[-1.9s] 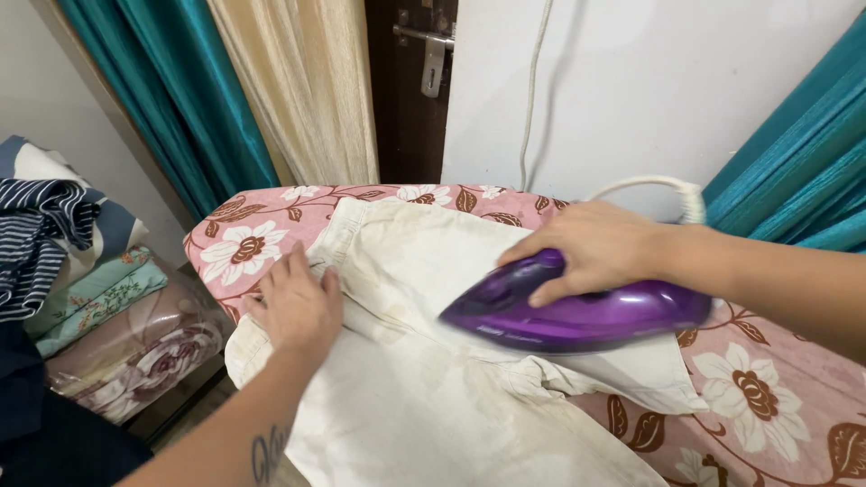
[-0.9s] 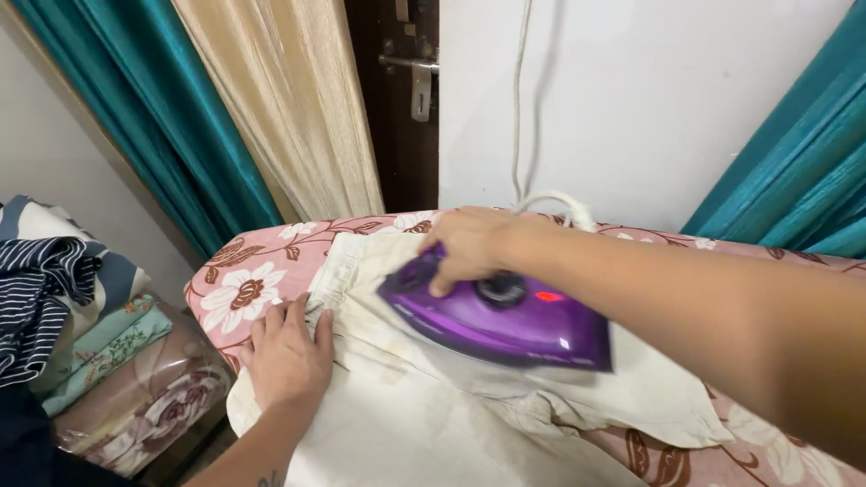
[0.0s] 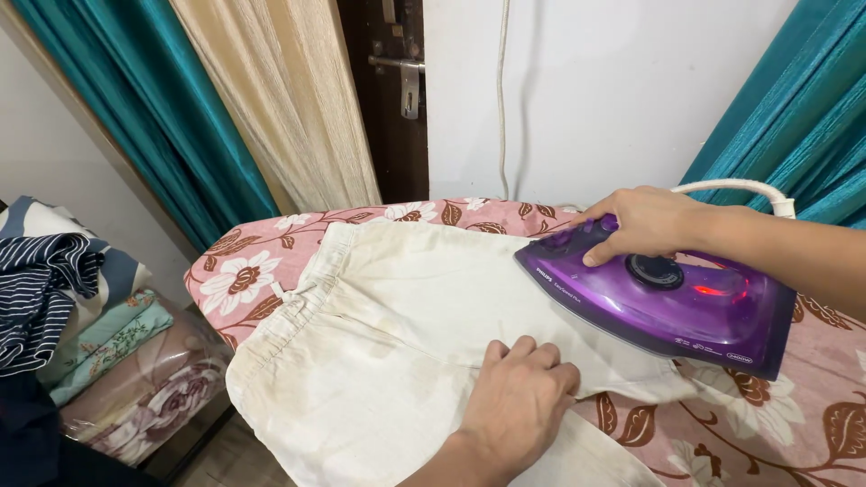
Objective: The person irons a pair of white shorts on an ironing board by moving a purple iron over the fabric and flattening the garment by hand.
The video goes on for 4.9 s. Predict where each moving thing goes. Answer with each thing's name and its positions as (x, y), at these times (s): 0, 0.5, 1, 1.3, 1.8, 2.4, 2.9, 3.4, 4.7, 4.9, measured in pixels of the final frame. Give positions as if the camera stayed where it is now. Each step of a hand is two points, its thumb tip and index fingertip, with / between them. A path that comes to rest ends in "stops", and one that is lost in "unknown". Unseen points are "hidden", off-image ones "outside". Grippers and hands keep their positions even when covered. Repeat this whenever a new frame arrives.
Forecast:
purple steam iron: (656, 295) (635, 315) (452, 267) (459, 272) (459, 271) (392, 242) (401, 241) (432, 272) (400, 242) (400, 236)
left hand: (567, 404)/(566, 398) (499, 354)/(502, 345) (348, 317)/(323, 280) (344, 319)/(318, 278) (337, 324)/(308, 286) (314, 340)/(284, 300) (322, 341)/(291, 302) (306, 287)/(284, 285) (294, 289)/(281, 284) (297, 291)/(285, 287)
right hand: (594, 265)/(578, 226) (589, 317)/(546, 276) (402, 262)/(390, 226) (413, 272)/(392, 239) (408, 267)/(392, 232) (327, 225)/(325, 189) (334, 221)/(338, 194) (382, 272)/(359, 237) (351, 242)/(335, 213) (339, 220)/(340, 191)

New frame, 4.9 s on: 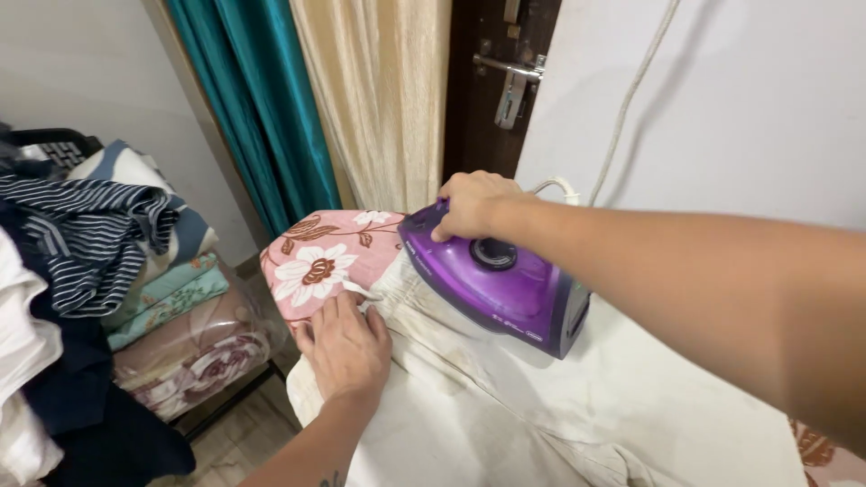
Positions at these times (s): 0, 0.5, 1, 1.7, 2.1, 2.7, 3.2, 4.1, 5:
purple steam iron: (498, 277) (490, 284) (524, 337) (511, 326) (510, 281) (462, 279) (514, 335) (502, 283) (535, 370)
right hand: (436, 246)/(439, 210) (428, 255)/(431, 215) (467, 312)/(454, 263) (456, 302)/(448, 253) (444, 243)/(458, 207) (406, 246)/(416, 211) (459, 296)/(462, 250) (443, 244)/(453, 210) (461, 339)/(455, 283)

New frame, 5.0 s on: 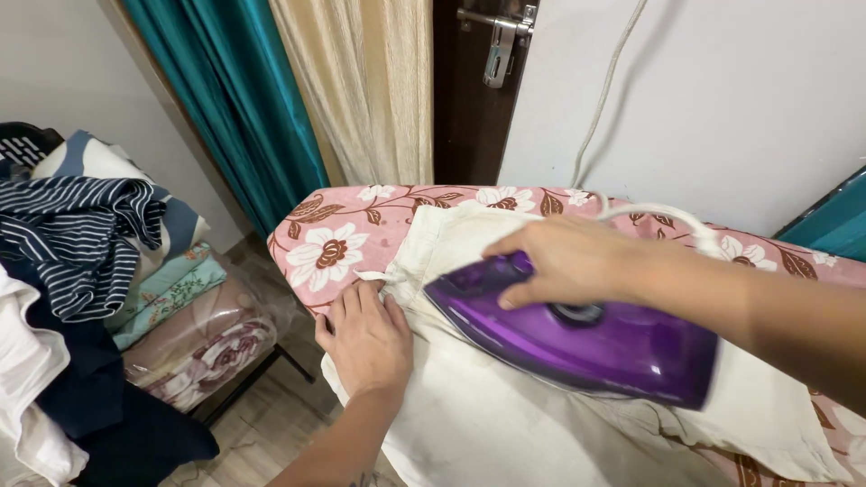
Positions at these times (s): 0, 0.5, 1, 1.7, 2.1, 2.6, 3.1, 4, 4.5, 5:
purple steam iron: (575, 331) (506, 247) (537, 272) (517, 248) (522, 280) (517, 275) (517, 254) (552, 311) (542, 309) outside
left hand: (390, 298)/(378, 285) (393, 300)/(378, 284) (396, 293)/(384, 281) (396, 295)/(383, 282) (390, 296)/(377, 282) (391, 295)/(379, 283) (388, 290)/(376, 277) (389, 294)/(377, 282) (397, 297)/(385, 283) (503, 313)/(471, 252)
right hand: (497, 311)/(480, 255) (438, 204)/(450, 181) (483, 240)/(480, 197) (460, 215)/(463, 176) (471, 264)/(454, 214) (464, 256)/(449, 211) (460, 224)/(458, 190) (489, 287)/(472, 236) (493, 275)/(483, 228) outside

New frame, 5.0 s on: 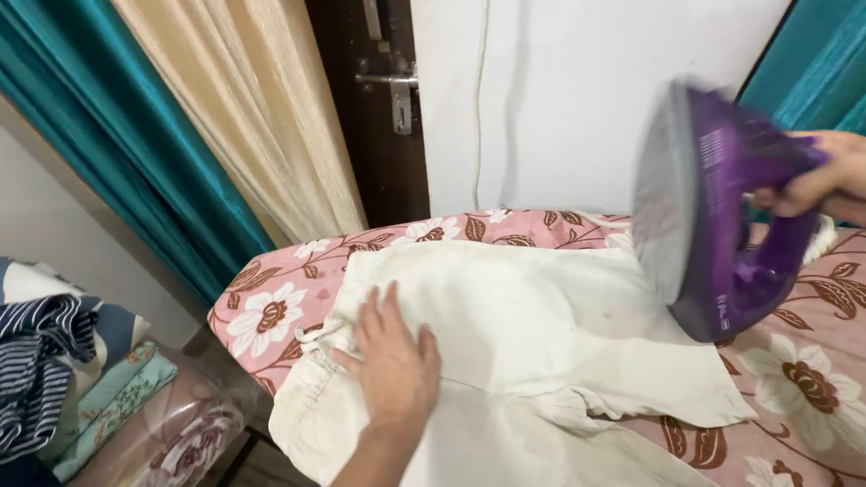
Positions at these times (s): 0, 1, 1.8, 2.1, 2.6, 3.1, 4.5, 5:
purple steam iron: (724, 214) (791, 240) stops
white shorts: (480, 372) (517, 376) (456, 298) (457, 360) (444, 345) (452, 327) (426, 164) (473, 354)
left hand: (420, 331)/(381, 282) (478, 291)/(482, 250) (306, 201)/(313, 178) (291, 323)/(266, 281) (291, 235)/(271, 225) (289, 317)/(287, 319) (259, 102)/(258, 105) (303, 368)/(269, 351)
right hand: (704, 192)/(677, 164) (656, 321)/(631, 293) (613, 228)/(594, 198) (596, 432)/(605, 408) (602, 402)/(627, 396) (640, 382)/(659, 368) (641, 166)/(612, 152) (688, 434)/(705, 394)

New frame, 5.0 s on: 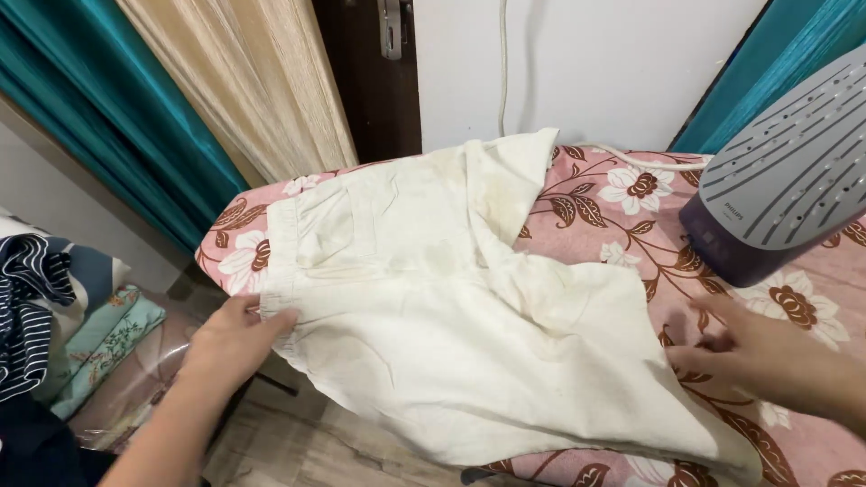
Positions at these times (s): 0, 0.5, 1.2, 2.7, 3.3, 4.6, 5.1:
purple steam iron: (785, 173) (785, 173) (785, 173) (785, 173) (785, 173) (774, 155) (535, 263)
white shorts: (467, 298) (444, 312) (422, 332) (454, 323) (468, 327) (467, 317) (467, 317)
left hand: (297, 320)/(257, 306) (284, 307)/(238, 305) (254, 312)/(224, 305) (561, 480)/(579, 439) (480, 336)/(461, 267) (663, 376)/(654, 327) (324, 251)/(302, 228)
right hand: (679, 355)/(694, 318) (548, 298)/(557, 283) (598, 316)/(602, 320) (669, 320)/(690, 287) (724, 346)/(716, 330) (768, 196)/(782, 146) (495, 261)/(454, 222)

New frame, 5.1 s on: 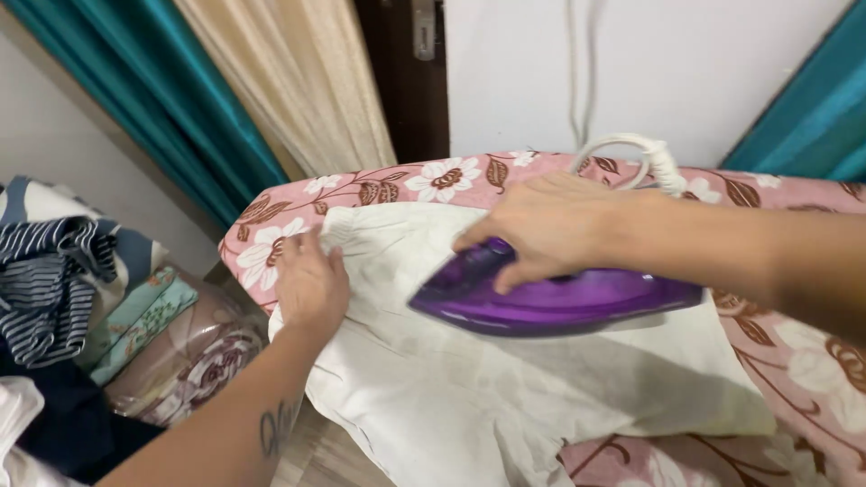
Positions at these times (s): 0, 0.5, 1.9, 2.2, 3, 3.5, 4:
purple steam iron: (558, 291) (457, 258) (737, 290) (508, 322) (453, 256) (629, 351) (741, 367)
left hand: (342, 253)/(324, 229) (318, 243)/(311, 250) (313, 264)/(300, 270) (297, 266)/(286, 275) (298, 261)/(290, 274) (307, 266)/(294, 267) (395, 284)/(377, 253)
right hand: (510, 287)/(472, 240) (412, 255)/(389, 216) (659, 278)/(614, 223) (472, 318)/(433, 261) (403, 246)/(385, 205) (582, 338)/(526, 278) (709, 386)/(630, 340)

